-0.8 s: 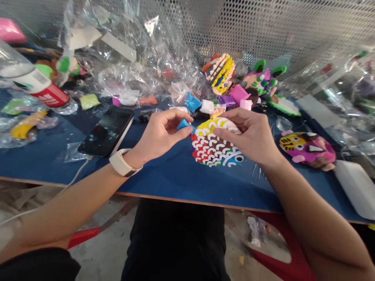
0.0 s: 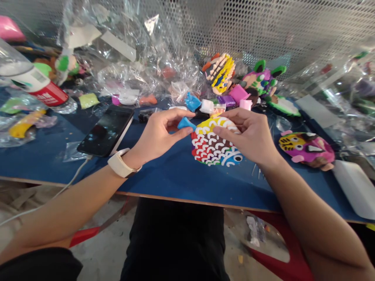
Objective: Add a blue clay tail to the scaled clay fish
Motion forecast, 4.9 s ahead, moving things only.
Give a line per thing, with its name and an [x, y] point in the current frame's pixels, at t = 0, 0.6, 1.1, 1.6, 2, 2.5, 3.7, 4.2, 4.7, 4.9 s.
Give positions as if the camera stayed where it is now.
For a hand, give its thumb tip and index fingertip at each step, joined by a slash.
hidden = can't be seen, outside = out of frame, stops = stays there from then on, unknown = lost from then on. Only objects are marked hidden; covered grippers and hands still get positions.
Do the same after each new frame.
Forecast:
multicolored clay fish with white scales: [214, 143] [212, 144] [213, 146] [218, 161] [213, 166] stops
blue clay tail: [186, 123] [184, 124] [184, 127] [185, 146] [185, 156] stops
left hand: [197, 131]/[196, 117] [200, 128]/[193, 119] [200, 132]/[192, 124] [200, 136]/[192, 144] [187, 148]/[189, 145] [181, 156]/[186, 154] [179, 157]/[189, 154] [182, 155]/[189, 156] [174, 144]/[186, 147] [172, 138]/[183, 143]
right hand: [210, 130]/[217, 120] [209, 130]/[216, 122] [208, 131]/[214, 124] [207, 143]/[205, 140] [203, 148]/[204, 141] [196, 167]/[193, 167] [196, 161]/[193, 162] [196, 162]/[192, 163] [192, 156]/[195, 154] [191, 159]/[191, 153]

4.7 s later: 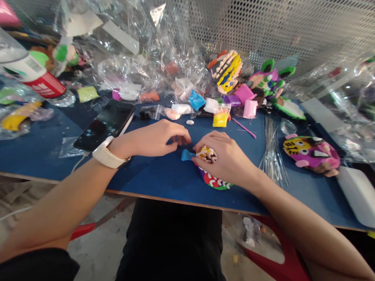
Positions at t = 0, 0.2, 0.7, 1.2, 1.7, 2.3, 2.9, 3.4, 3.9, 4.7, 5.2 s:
small clear bag of blue clay: [196, 99] [196, 99] [196, 99] [196, 99] [196, 99] [194, 100] [188, 109] [205, 86] [215, 88] [214, 91] [212, 93]
left hand: [176, 143]/[189, 147] [174, 136]/[186, 142] [179, 155]/[187, 153] [181, 155]/[187, 155] [183, 162]/[188, 155] [189, 139]/[183, 142] [176, 113]/[177, 109] [188, 83]/[193, 88] [200, 82]/[202, 90] [201, 89]/[200, 98] [200, 91]/[200, 96]
right hand: [194, 157]/[197, 155] [193, 159]/[193, 153] [194, 159]/[195, 155] [194, 160]/[195, 155] [194, 159]/[195, 156] [199, 103]/[200, 101] [195, 109]/[191, 100] [212, 86]/[213, 78] [222, 85]/[219, 80] [220, 89]/[214, 85] [219, 90]/[212, 87]

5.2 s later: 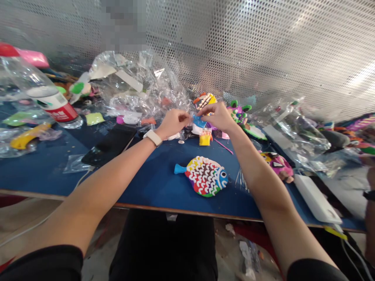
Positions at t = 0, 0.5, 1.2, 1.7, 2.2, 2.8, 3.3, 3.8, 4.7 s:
small clear bag of blue clay: [198, 121] [193, 117] [192, 113] [192, 114] [191, 108] [190, 106] [190, 108] [189, 110] [181, 110]
left hand: [189, 119]/[190, 123] [191, 118]/[190, 122] [192, 114]/[192, 120] [186, 116]/[184, 120] [187, 105]/[188, 106] [188, 100]/[187, 100] [191, 103]/[187, 104] [194, 103]/[188, 106] [180, 111]/[180, 104]
right hand: [203, 119]/[198, 117] [191, 115]/[197, 118] [191, 110]/[197, 119] [193, 117]/[198, 120] [199, 109]/[205, 115] [199, 108]/[197, 102] [196, 108]/[196, 104] [192, 113]/[192, 108] [191, 119]/[198, 122]

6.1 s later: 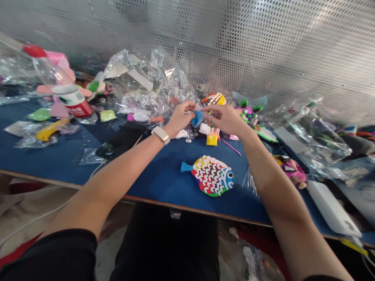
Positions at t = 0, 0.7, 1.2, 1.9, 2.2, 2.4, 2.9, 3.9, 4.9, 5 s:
small clear bag of blue clay: [197, 118] [196, 121] [189, 123] stops
left hand: [194, 116]/[197, 109] [200, 110]/[197, 112] [187, 116]/[191, 120] [189, 132]/[194, 139] [191, 136]/[192, 143] [191, 137]/[192, 144] [191, 138]/[192, 144] [190, 139]/[190, 145] [183, 148]/[187, 152] [182, 155]/[184, 157]
right hand: [202, 116]/[199, 114] [203, 113]/[204, 113] [196, 124]/[192, 126] [193, 162]/[188, 163] [192, 165]/[187, 168] [190, 164]/[189, 168] [187, 171]/[189, 167] [188, 168]/[189, 168] [191, 164]/[189, 167] [192, 164]/[190, 166]

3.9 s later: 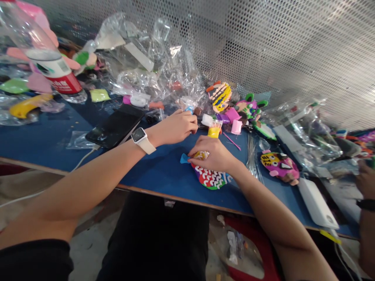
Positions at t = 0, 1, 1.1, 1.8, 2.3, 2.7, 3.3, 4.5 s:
thin purple sculpting tool: [231, 141] [231, 141] [231, 141] [231, 141] [231, 141] [229, 136] [238, 120] [209, 148]
left hand: [191, 129]/[191, 136] [184, 138]/[187, 143] [182, 146]/[184, 148] [181, 162]/[185, 157] [186, 163]/[186, 156] [190, 159]/[186, 157] [192, 159]/[186, 158] [188, 155]/[176, 150]
right hand: [187, 159]/[189, 159] [191, 156]/[189, 158] [192, 156]/[190, 158] [186, 159]/[189, 160] [234, 141]/[236, 141] [232, 138]/[230, 140] [234, 121]/[231, 118] [201, 149]/[202, 151]

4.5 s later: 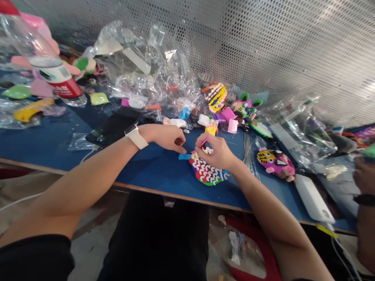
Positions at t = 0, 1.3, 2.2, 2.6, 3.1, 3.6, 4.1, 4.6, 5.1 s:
thin purple sculpting tool: [203, 146] [193, 150] [192, 151] [192, 151] [195, 151] [189, 153] [191, 151] stops
left hand: [185, 154]/[174, 150] [175, 158]/[173, 153] [181, 153]/[174, 153] [181, 154]/[174, 153] [180, 160]/[184, 152] stops
right hand: [197, 148]/[198, 149] [190, 151]/[187, 153] [188, 151]/[187, 153] [189, 150]/[188, 154] [189, 150]/[190, 153] [191, 147]/[192, 152] [189, 152]/[186, 154] stops

